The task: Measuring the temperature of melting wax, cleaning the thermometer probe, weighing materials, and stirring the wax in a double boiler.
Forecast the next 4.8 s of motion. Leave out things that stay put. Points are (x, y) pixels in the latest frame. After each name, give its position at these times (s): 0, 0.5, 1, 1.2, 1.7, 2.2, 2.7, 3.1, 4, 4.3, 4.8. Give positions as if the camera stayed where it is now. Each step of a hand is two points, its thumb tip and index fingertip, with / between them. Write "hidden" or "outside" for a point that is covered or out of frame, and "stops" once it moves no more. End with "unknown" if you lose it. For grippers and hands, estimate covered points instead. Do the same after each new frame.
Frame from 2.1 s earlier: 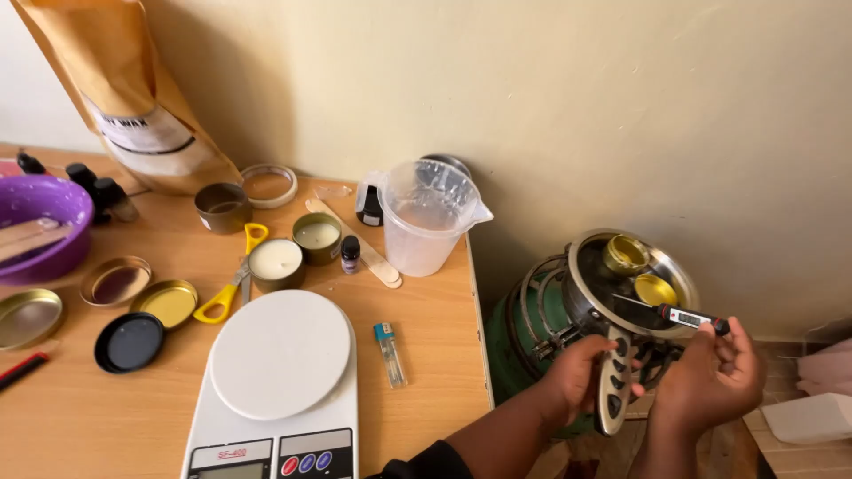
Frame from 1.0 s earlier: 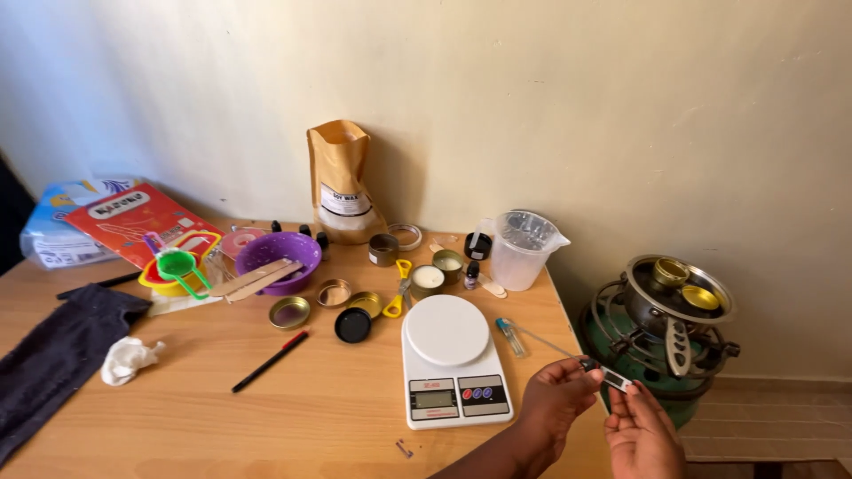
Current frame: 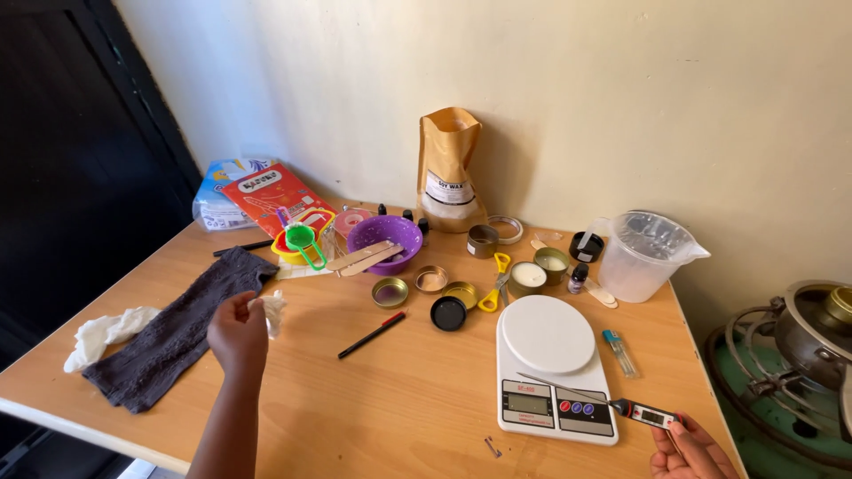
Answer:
digital probe thermometer: (636, 411) (613, 400) (628, 440) (626, 445) (605, 444) (594, 455) (593, 478) (581, 478) outside outside outside
crumpled white tissue: (270, 313) (522, 369) (665, 427) (651, 433) (595, 402) (608, 413) (589, 440) (565, 445) (582, 464) (576, 463) (571, 456)
left hand: (256, 302)/(253, 296) (474, 357)/(484, 348) (581, 412)/(565, 398) (575, 426)/(599, 451) (567, 422)/(561, 436) (561, 430)/(567, 429) (554, 450)/(562, 451) (537, 457)/(542, 455) outside/(546, 472) outside/(549, 467) (546, 474)/(545, 462)
right hand: (672, 430)/(673, 413) (651, 427)/(649, 415) (646, 476)/(659, 463) outside/(651, 470) outside/(636, 467) outside/(613, 468) outside/(613, 476) outside/(608, 474) outside outside outside

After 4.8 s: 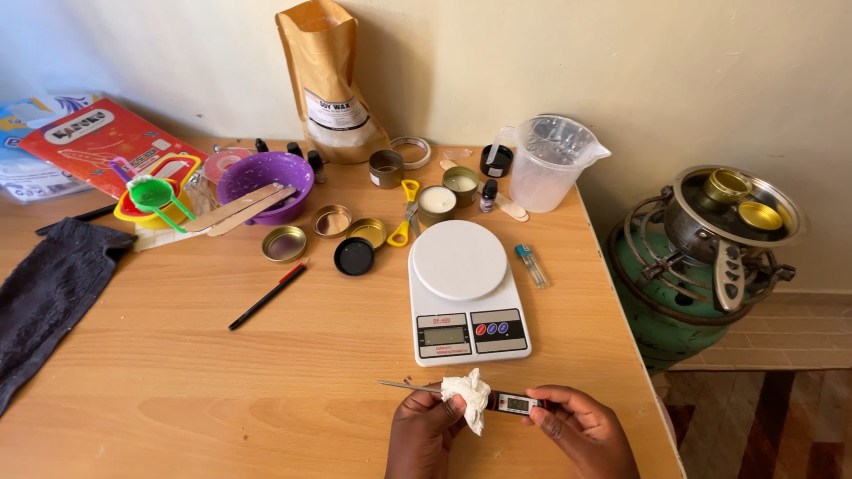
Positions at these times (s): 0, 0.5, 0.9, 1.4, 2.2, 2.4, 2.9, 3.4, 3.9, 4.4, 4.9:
digital probe thermometer: (506, 402) (519, 381) (518, 272) (507, 268) (527, 270) (529, 269) (523, 272) (537, 265) (533, 268) (501, 275) (500, 275)
crumpled white tissue: (467, 398) (452, 369) (458, 260) (450, 261) (432, 259) (427, 259) (421, 254) (385, 239) (405, 244) (464, 276) (420, 262)
left hand: (463, 398)/(462, 386) (447, 370)/(440, 378) (453, 260)/(452, 266) (445, 258)/(443, 269) (430, 257)/(431, 264) (423, 255)/(426, 261) (417, 252)/(419, 259) (378, 247)/(382, 252) (400, 246)/(379, 238) (474, 279)/(474, 253) (426, 250)/(423, 245)
right hand: (536, 412)/(530, 393) (554, 396)/(548, 374) (545, 280)/(547, 262) (534, 272)/(538, 258) (557, 273)/(565, 260) (557, 270)/(558, 261) (559, 267)/(551, 268) (576, 265)/(566, 265) (568, 267)/(559, 263) (524, 285)/(531, 278) (524, 286)/(529, 276)

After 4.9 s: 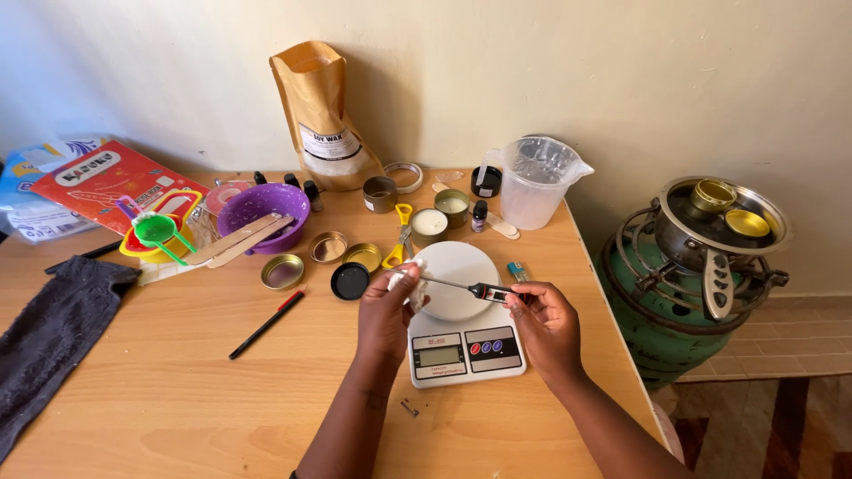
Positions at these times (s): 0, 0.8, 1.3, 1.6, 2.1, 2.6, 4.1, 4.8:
digital probe thermometer: (489, 291) (494, 287) (498, 287) (504, 293) (520, 291) (522, 291) (489, 292) (441, 278)
crumpled white tissue: (410, 282) (190, 322) stops
black and red probe cover: (266, 325) (266, 325) (267, 322) (289, 296) (377, 307) (375, 306) (382, 317) (387, 311)
left hand: (416, 270)/(413, 265) (266, 297)/(238, 271) (283, 308)/(277, 305) (296, 293)/(295, 286) (381, 308)/(394, 299) (379, 307)/(390, 297) (394, 315)/(404, 304) (391, 311)/(397, 298)
right hand: (512, 300)/(517, 291) (519, 292)/(522, 283) (524, 290)/(526, 283) (534, 285)/(539, 278) (554, 286)/(557, 281) (557, 282)/(561, 280) (525, 294)/(521, 281) (491, 318)/(490, 276)

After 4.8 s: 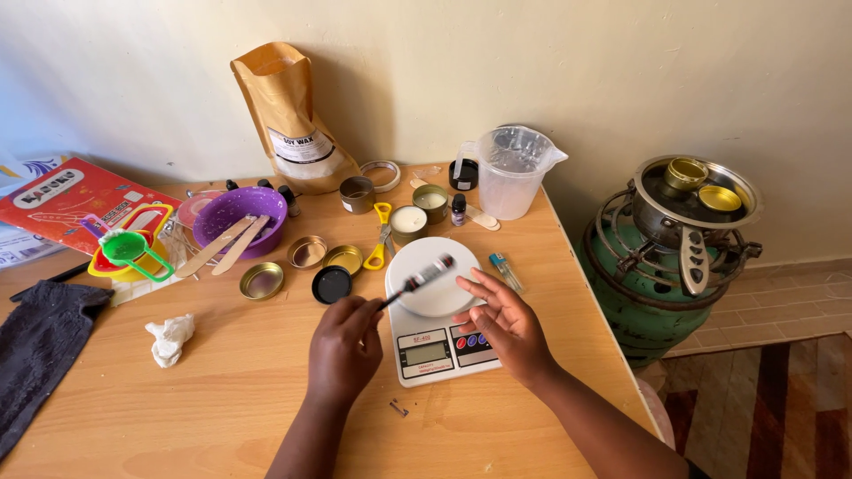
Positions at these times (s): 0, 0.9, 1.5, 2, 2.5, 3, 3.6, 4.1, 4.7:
digital probe thermometer: (423, 275) (369, 277) (375, 273) stops
black and red probe cover: (369, 314) (350, 327) (360, 324) (363, 325) (365, 324) (359, 336) stops
wooden stirring stick: (473, 213) (473, 213) (473, 213) (472, 220) (491, 229) (446, 256) (540, 279) (744, 239) (743, 193)
left hand: (373, 314)/(379, 300) (357, 319)/(358, 320) (359, 303)/(359, 338) (349, 306)/(345, 344) (349, 305)/(344, 347) (469, 286)/(468, 295) (537, 279)/(559, 277) (645, 271)/(658, 283) (705, 262)/(707, 249)
right hand: (474, 313)/(471, 271) (499, 293)/(486, 287) (503, 233)/(495, 229) (482, 235)/(496, 238) (525, 262)/(542, 279) (466, 336)/(465, 345) (551, 331)/(540, 298) (745, 270)/(755, 259) (750, 209)/(750, 206)

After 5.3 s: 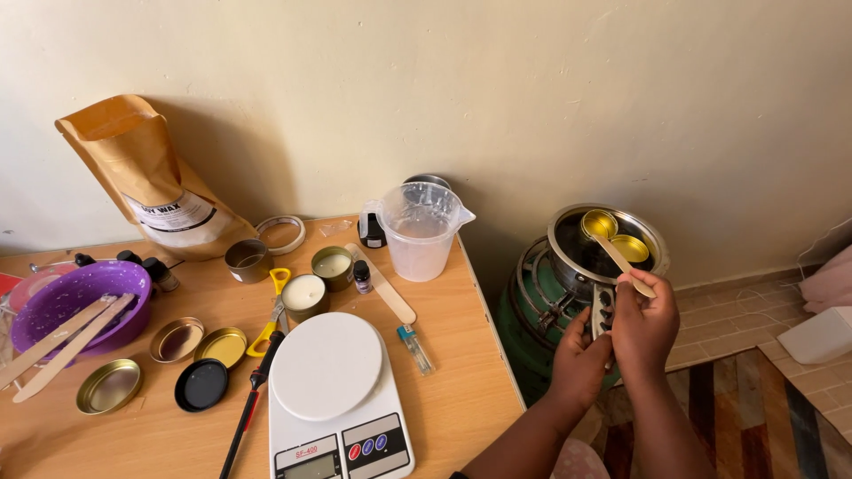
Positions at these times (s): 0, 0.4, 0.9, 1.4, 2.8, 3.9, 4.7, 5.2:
wooden stirring stick: (624, 265) (618, 269) (614, 275) (619, 284) (615, 261) (616, 268) (613, 267) (622, 263)
gold wax melting tin: (599, 225) (598, 234) (588, 250) (592, 256) (589, 240) (582, 239) (586, 250) (576, 244)
left hand: (609, 334)/(601, 305) (608, 334)/(605, 304) (606, 342)/(580, 314) (614, 335)/(583, 309) (620, 341)/(584, 307) (619, 343)/(609, 302) (619, 342)/(595, 301) (625, 343)/(590, 305)
right hand: (626, 282)/(627, 275) (619, 283)/(621, 279) (615, 291)/(617, 283) (623, 300)/(623, 288) (620, 280)/(621, 271) (626, 291)/(623, 279) (623, 285)/(622, 275) (638, 279)/(637, 273)

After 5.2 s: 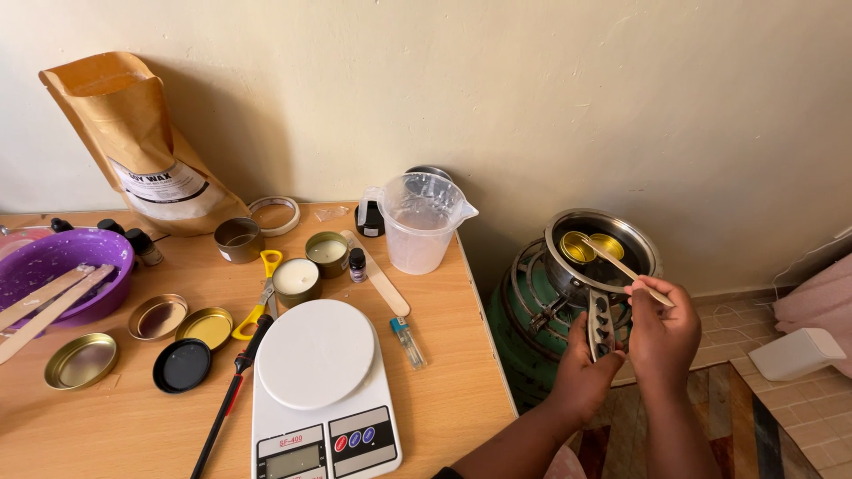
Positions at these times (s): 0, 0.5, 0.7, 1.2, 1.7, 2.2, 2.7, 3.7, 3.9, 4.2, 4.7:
wooden stirring stick: (626, 270) (607, 263) (607, 258) (609, 258) (619, 256) (655, 263) (639, 263) (617, 254) (613, 248) (613, 251) (621, 254)
gold wax melting tin: (578, 247) (572, 245) (572, 234) (573, 235) (569, 233) (590, 241) (593, 242) (589, 235) (575, 232) stops
right hand: (640, 286)/(638, 281) (633, 269)/(608, 272) (641, 275)/(630, 277) (641, 279)/(631, 276) (655, 291)/(655, 287) (685, 291)/(667, 286) (666, 285)/(640, 289) (640, 263)/(622, 261) (645, 263)/(642, 258) (644, 271)/(645, 264) (653, 279)/(653, 278)

